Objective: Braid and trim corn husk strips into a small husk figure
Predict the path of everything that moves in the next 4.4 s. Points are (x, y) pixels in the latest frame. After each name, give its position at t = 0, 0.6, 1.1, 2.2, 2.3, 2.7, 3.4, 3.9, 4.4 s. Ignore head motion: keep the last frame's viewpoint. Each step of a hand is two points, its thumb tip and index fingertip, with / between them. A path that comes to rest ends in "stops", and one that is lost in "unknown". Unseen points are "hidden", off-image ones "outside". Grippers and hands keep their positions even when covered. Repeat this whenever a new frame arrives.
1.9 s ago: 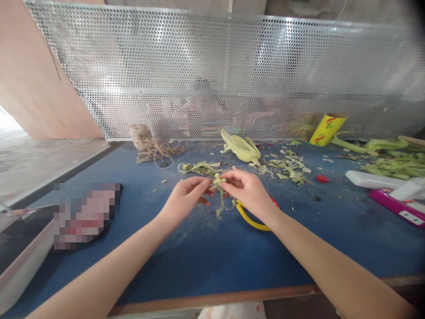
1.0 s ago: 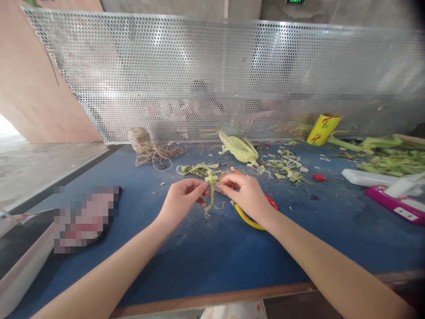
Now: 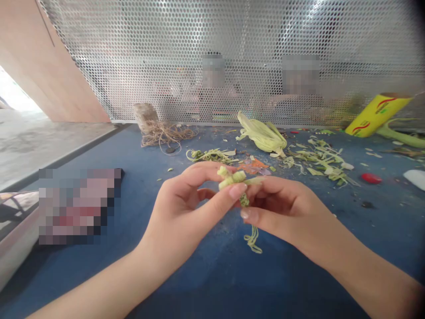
small braided husk figure: (236, 183) (229, 184) (227, 178) (233, 161) (234, 158) (235, 156) (233, 161) (235, 163) (209, 150)
left hand: (245, 187)/(240, 183) (232, 181)/(238, 201) (235, 182)/(230, 193) (239, 181)/(233, 170) (242, 186)/(236, 175) (239, 181)/(234, 173) (235, 181)/(232, 182) (238, 180)/(233, 185) (201, 149)/(199, 149)
right hand: (236, 215)/(245, 211) (235, 210)/(230, 207) (236, 203)/(233, 202) (236, 188)/(236, 189) (238, 185)/(238, 186) (238, 182)/(238, 184) (255, 157)/(241, 177) (254, 165)/(247, 177) (255, 165)/(247, 179)

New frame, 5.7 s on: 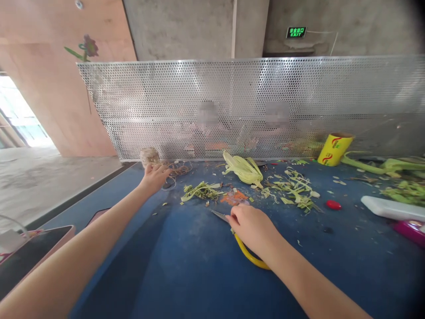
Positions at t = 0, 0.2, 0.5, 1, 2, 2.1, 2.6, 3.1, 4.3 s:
red and yellow scissors: (244, 243) (244, 243) (244, 243) (247, 239) (203, 222) (203, 220) (198, 216) (194, 215) (191, 220)
piece of jute twine: hidden hidden (157, 162) (167, 166) (179, 179) (179, 177) (180, 180) (180, 181) (175, 180)
left hand: (165, 175)/(172, 174) (168, 169)/(167, 162) (158, 154)/(157, 153) (170, 165)/(170, 163) (180, 174)/(183, 176) (180, 173)/(183, 175) (182, 176)/(184, 178) (182, 178)/(184, 180) (177, 177)/(179, 179)
right hand: (232, 216)/(235, 226) (233, 214)/(237, 223) (232, 216)/(237, 227) (251, 234)/(248, 221) (201, 227)/(210, 207) (199, 223)/(212, 206) (193, 216)/(208, 203) (188, 211)/(202, 206) (181, 213)/(200, 206)

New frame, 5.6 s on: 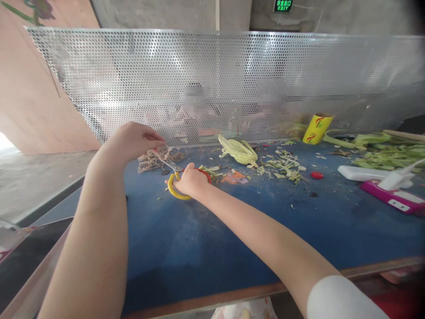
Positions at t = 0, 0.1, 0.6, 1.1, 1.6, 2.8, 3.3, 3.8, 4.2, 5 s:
red and yellow scissors: (179, 180) (177, 180) (170, 179) (171, 180) (211, 201) (207, 200) (207, 199) (211, 196) (218, 195) (219, 193)
piece of jute twine: (161, 151) (160, 151) (161, 153) (163, 148) (168, 159) (185, 164) (184, 163) (188, 158) (196, 152) (196, 149)
left hand: (167, 145)/(164, 145) (166, 146)/(163, 147) (165, 147)/(164, 148) (162, 141)/(161, 141) (162, 147)/(163, 146) (184, 159)/(186, 158) (180, 158)/(182, 156) (184, 153)/(182, 157) (191, 147)/(190, 153) (187, 141)/(188, 147)
right hand: (168, 185)/(188, 172) (166, 184)/(186, 172) (159, 179)/(180, 175) (161, 182)/(179, 178) (196, 207)/(215, 192) (190, 205)/(212, 194) (190, 204)/(211, 197) (194, 197)/(209, 198) (199, 184)/(211, 200) (204, 176)/(216, 203)

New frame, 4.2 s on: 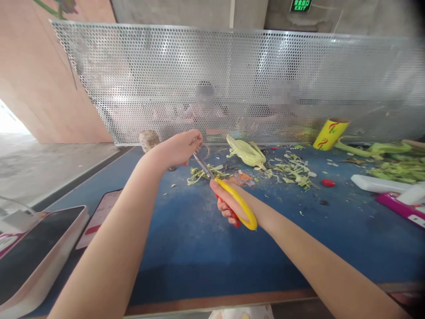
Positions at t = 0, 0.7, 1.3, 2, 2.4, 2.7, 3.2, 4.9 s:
red and yellow scissors: (226, 194) (229, 192) (229, 193) (230, 196) (231, 197) (231, 196) (228, 202) (237, 198)
piece of jute twine: (207, 149) (207, 146) (205, 147) (203, 147) (206, 149) (206, 148) (180, 149) hidden
left hand: (202, 143)/(200, 149) (199, 137)/(199, 143) (200, 137)/(200, 143) (201, 139)/(200, 143) (200, 143)/(200, 145) (201, 140)/(201, 144) (181, 140)/(181, 144) (210, 157)/(206, 153)
right hand: (208, 182)/(218, 198) (214, 174)/(225, 202) (213, 177)/(224, 204) (216, 177)/(225, 206) (219, 177)/(223, 208) (219, 176)/(227, 207) (210, 194)/(224, 210) (239, 200)/(239, 184)

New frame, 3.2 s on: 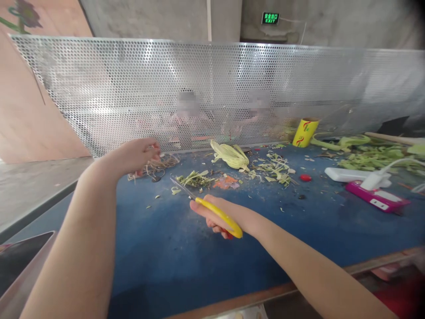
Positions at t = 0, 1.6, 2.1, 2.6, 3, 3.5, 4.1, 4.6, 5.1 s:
red and yellow scissors: (209, 210) (223, 203) (224, 205) (228, 205) stops
piece of jute twine: (158, 162) hidden (153, 190) stops
bundle of corn husks: (231, 156) (231, 156) (231, 156) (230, 154) (227, 154) (224, 149) (238, 138) (240, 136) (252, 132)
left hand: (159, 152)/(160, 156) (194, 165)/(190, 161) (227, 160)/(227, 154) (224, 154)/(223, 150) (221, 161)/(220, 156) (217, 134)/(221, 132) (220, 165)/(220, 146) (220, 161)/(223, 155) (219, 163)/(215, 166)
right hand: (189, 205)/(206, 218) (223, 206)/(223, 190) (222, 198)/(226, 186) (238, 180)/(244, 176) (253, 170)/(254, 170) (256, 153)/(256, 158) (249, 154)/(255, 146) (251, 154)/(259, 144) (257, 149)/(266, 145)

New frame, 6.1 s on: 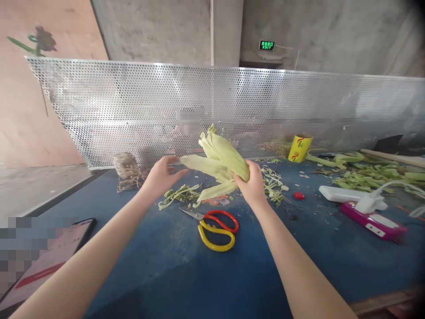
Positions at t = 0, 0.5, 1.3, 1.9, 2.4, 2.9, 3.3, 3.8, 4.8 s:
bundle of corn husks: (219, 161) (213, 166) (216, 174) (207, 166) (205, 166) (203, 159) (204, 166) (184, 172) (205, 176)
single corn husk leaf: hidden hidden hidden (255, 153) (240, 145) (270, 140) (289, 145) (344, 166) (237, 159)
left hand: (190, 170)/(183, 165) (202, 171)/(204, 171) (208, 175)/(198, 165) (230, 194)/(240, 169) (232, 177)/(235, 173) (238, 172)/(240, 172) (243, 174)/(248, 168) (238, 175)/(239, 177) (229, 190)/(228, 197)
right hand: (235, 174)/(241, 162) (238, 177)/(231, 166) (232, 174)/(235, 163) (260, 161)/(243, 160) (246, 163)/(241, 166) (257, 161)/(254, 162) (266, 159)/(262, 160) (289, 158)/(292, 156) (231, 173)/(226, 174)

